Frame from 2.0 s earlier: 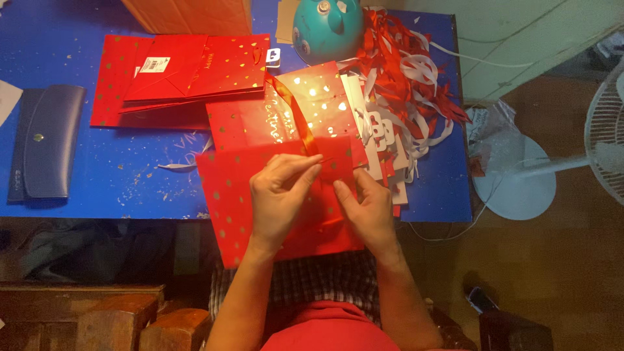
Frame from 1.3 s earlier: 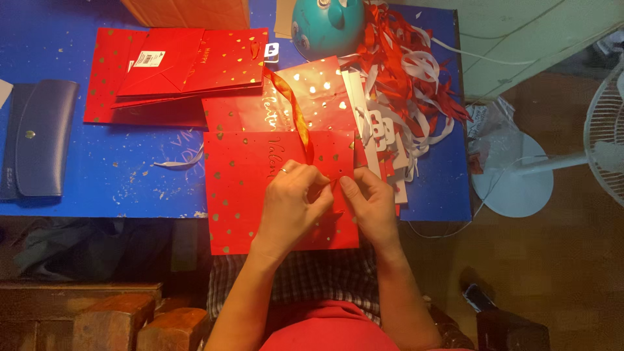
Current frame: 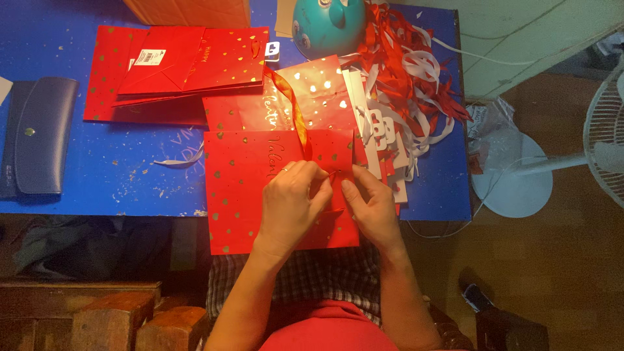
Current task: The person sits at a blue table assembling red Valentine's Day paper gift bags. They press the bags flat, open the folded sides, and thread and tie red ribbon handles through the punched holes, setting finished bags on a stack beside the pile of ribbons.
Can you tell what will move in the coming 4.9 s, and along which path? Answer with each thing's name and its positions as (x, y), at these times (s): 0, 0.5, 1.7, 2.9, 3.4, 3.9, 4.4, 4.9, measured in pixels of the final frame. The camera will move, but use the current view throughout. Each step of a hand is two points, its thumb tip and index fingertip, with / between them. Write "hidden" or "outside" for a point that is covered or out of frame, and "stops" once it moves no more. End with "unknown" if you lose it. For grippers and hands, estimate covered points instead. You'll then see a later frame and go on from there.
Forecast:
red satin ribbon handle: (331, 180) (333, 178) (292, 198) (326, 183) (326, 202) stops
shiny red-orange ribbon: (297, 114) (297, 114) (282, 97) (300, 106) stops
left hand: (328, 181)/(319, 178) (329, 181)/(322, 177) (279, 124)/(261, 102) (348, 180)/(319, 177) (338, 174)/(321, 176) stops

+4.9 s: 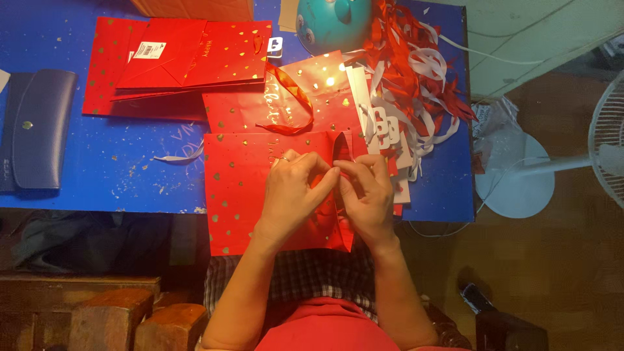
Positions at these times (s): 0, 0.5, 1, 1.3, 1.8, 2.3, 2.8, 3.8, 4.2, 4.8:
red Valentine gift bag with gold hearts: (278, 192) (279, 193) (274, 189) (270, 197) (269, 194) (260, 210) (311, 106) (288, 148) (283, 144) (283, 147)
red satin ribbon handle: (331, 200) (366, 170) (344, 177) (350, 180) (361, 187) hidden hidden hidden hidden hidden
red satin ribbon handle: hidden hidden hidden hidden hidden hidden (352, 197) (329, 214) (314, 203) (307, 208)
left hand: (337, 171)/(323, 176) (337, 171)/(321, 178) (329, 165)/(314, 174) (329, 187)/(313, 197) (311, 174)/(296, 191) (337, 216)/(327, 207) (311, 209)/(301, 211) (345, 171)/(331, 160) (331, 159)/(322, 141) (323, 155)/(322, 157)
right hand: (340, 175)/(341, 164) (403, 163)/(401, 160) (353, 182)/(351, 177) (319, 222)/(308, 220) (362, 192)/(366, 157) (345, 194)/(337, 178) (363, 174)/(362, 168) (356, 188)/(353, 166) (344, 175)/(344, 157) (339, 161)/(340, 153)

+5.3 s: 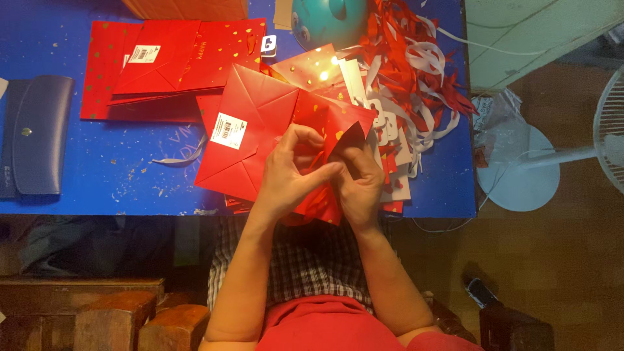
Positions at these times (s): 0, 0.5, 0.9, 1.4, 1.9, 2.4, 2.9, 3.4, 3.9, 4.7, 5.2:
red Valentine gift bag with gold hearts: (283, 143) (281, 142) (281, 142) (282, 144) (282, 144) (282, 145) (283, 145) (283, 145) (282, 146) (283, 165) (277, 163)
red satin ribbon handle: (307, 210) (304, 211) (317, 201) (363, 147) (354, 156) (360, 166) (386, 152) (392, 156) (415, 160) hidden hidden
left hand: (338, 165)/(320, 140) (335, 158)/(328, 152) (331, 154)/(329, 152) (334, 156)/(332, 152) (333, 156)/(331, 151) (334, 156)/(330, 149) (336, 158)/(329, 148) (337, 157)/(330, 144) (338, 154)/(324, 151) (320, 185)/(319, 147) (305, 169)/(297, 134)
right hand: (333, 158)/(334, 150) (345, 153)/(349, 151) (359, 155)/(367, 141) (375, 150)/(374, 145) (344, 153)/(350, 149) (342, 157)/(350, 148) (365, 149)/(373, 139) (377, 146)/(373, 141) (408, 147)/(401, 138) (328, 181)/(329, 160) (346, 185)/(352, 159)

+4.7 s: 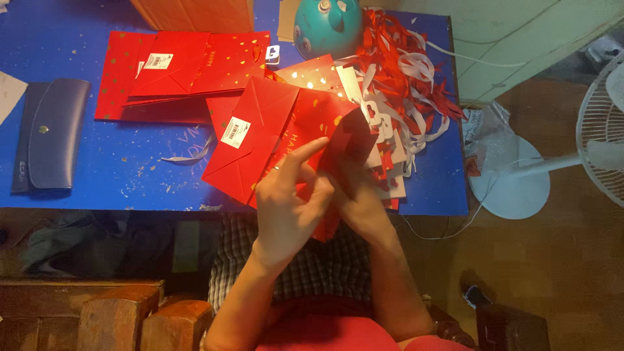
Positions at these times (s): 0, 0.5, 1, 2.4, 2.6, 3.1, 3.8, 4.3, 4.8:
red Valentine gift bag with gold hearts: (288, 154) (284, 148) (293, 161) (260, 88) (214, 61) stops
red Valentine gift bag with gold hearts: (307, 74) (307, 74) (307, 74) (307, 74) (307, 74) (280, 129) (273, 140) stops
left hand: (321, 178)/(321, 141) (307, 162)/(300, 128) (332, 192)/(336, 160) (306, 182)/(304, 182) (298, 172)/(293, 169) (337, 144)/(335, 122) (338, 152)/(322, 148) (333, 151)/(322, 150) (330, 152)/(320, 154)
right hand: (328, 179)/(329, 161) (345, 180)/(351, 155) (325, 199)/(333, 194) (326, 133)/(340, 91) (318, 119)/(325, 87) (358, 143)/(363, 121) (380, 164)/(373, 158) (405, 124)/(406, 114) (407, 121)/(414, 119)

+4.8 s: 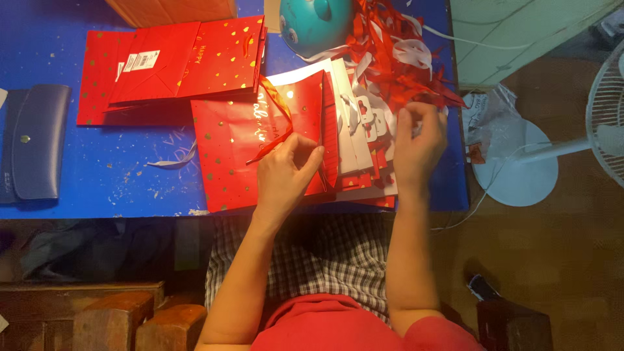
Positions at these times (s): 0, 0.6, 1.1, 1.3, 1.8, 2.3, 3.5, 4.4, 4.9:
red satin ribbon handle: (409, 96) (365, 107) (372, 119) (380, 125) (386, 126) (385, 128) (383, 129) (379, 134) (380, 135)
left hand: (321, 150)/(312, 152) (316, 152)/(314, 157) (321, 158)/(315, 157) (321, 163)/(317, 155) (317, 158)/(313, 154) (311, 161)/(304, 161) (310, 162)/(302, 164) (289, 148)/(290, 151) (309, 160)/(307, 155)
right hand: (402, 113)/(410, 110) (354, 140)/(356, 114) (408, 116)/(405, 110) (428, 130)/(418, 119) (333, 149)/(337, 144) (327, 150)/(321, 136) (325, 162)/(321, 160) stops

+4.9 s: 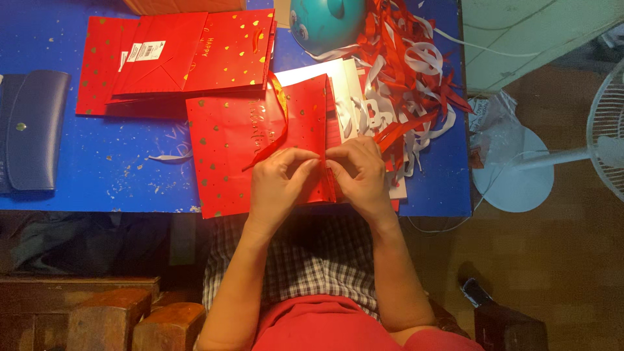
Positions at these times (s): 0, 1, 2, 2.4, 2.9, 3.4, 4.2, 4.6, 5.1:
red Valentine gift bag with gold hearts: (260, 146) (259, 145) (261, 145) (261, 145) (260, 146) (260, 146) (266, 141) (272, 144) (271, 155)
red satin ribbon handle: (388, 137) (307, 160) (297, 156) (305, 146) (275, 132) (288, 128) (296, 165) (272, 173) (241, 178)
left hand: (315, 160)/(313, 154) (288, 144)/(287, 142) (282, 148)/(272, 130) (317, 157)/(305, 145) (321, 162)/(308, 163) (321, 162)/(314, 136) (299, 169)/(301, 169) (234, 150)/(237, 150) (157, 150)/(170, 143)
right hand: (327, 162)/(328, 156) (328, 164)/(330, 159) (330, 163)/(332, 158) (327, 164)/(332, 157) (330, 160)/(337, 154) (330, 158)/(338, 152) (337, 152)/(344, 149) (341, 159)/(346, 156) (346, 171)/(351, 167)

